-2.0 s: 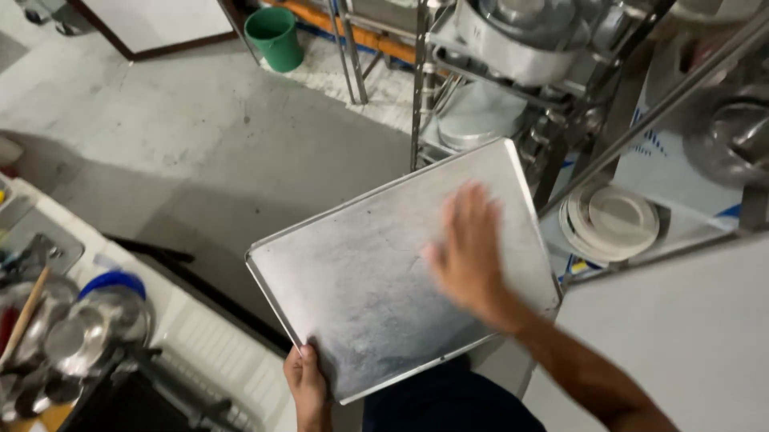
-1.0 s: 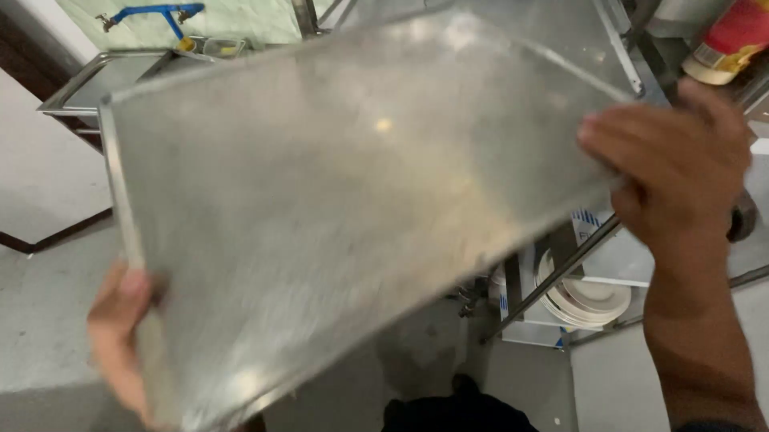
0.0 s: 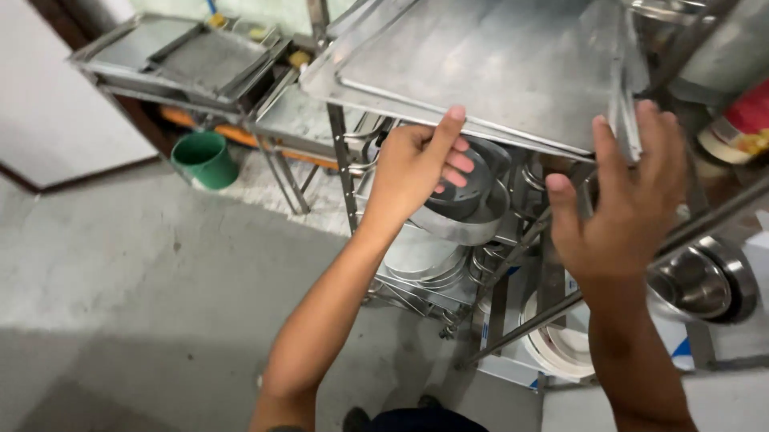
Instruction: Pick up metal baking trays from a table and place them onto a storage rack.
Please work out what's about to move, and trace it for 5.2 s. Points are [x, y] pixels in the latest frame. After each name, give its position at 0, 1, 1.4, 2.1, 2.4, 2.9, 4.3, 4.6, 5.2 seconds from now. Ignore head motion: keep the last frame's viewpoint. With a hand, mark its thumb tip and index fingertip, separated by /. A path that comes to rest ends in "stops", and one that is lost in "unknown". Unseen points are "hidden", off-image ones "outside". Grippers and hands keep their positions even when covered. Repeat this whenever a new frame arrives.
left hand: [457, 115]/[461, 160] outside outside unknown
right hand: [558, 172]/[598, 123] [322, 404]/[267, 357] outside unknown

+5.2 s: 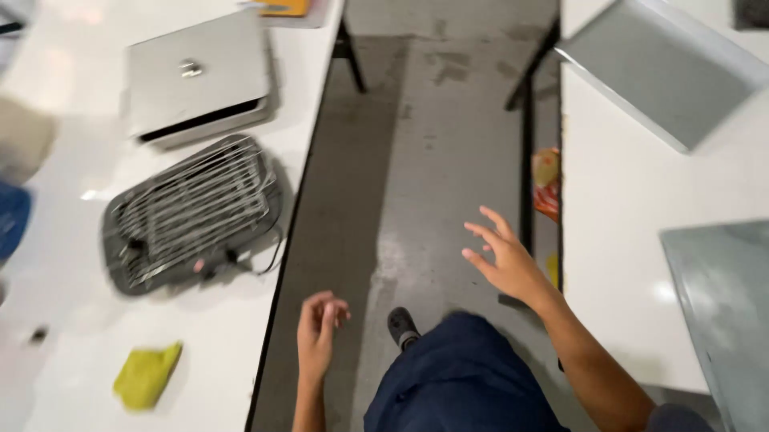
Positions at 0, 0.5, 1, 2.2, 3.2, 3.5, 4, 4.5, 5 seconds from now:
deep-rimmed silver baking tray: [664, 70] [664, 70] [682, 45] [670, 68] [510, 367] outside outside outside outside
left hand: [336, 310]/[338, 299] [476, 138]/[479, 130] [570, 51]/[559, 56] outside [629, 330]/[602, 315] outside outside outside outside
right hand: [470, 257]/[470, 230] [564, 171]/[575, 157] [617, 138]/[624, 143] [733, 132]/[758, 163] outside/[403, 431] outside outside outside outside

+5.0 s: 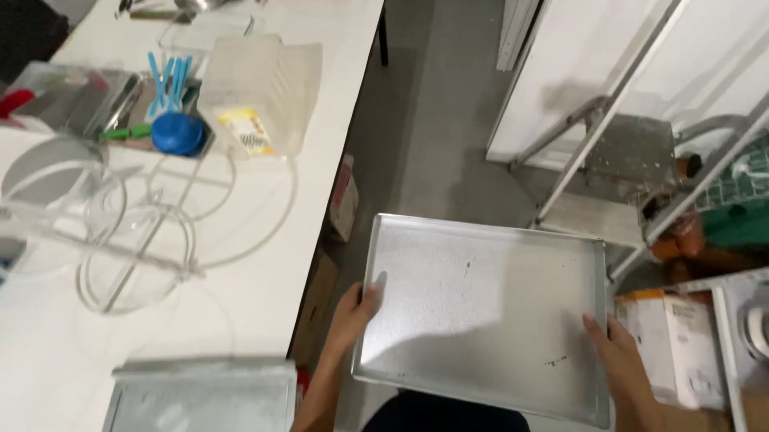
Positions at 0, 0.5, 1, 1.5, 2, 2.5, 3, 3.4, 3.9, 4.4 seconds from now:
deep-rimmed silver baking tray: [483, 316] [473, 164] [445, 57] outside outside outside outside outside outside outside
left hand: [376, 287]/[377, 293] [382, 151]/[379, 165] [372, 67]/[363, 88] outside outside outside outside outside outside outside
right hand: [588, 317]/[592, 317] [549, 133]/[553, 139] [508, 21]/[508, 30] outside outside outside outside outside outside outside

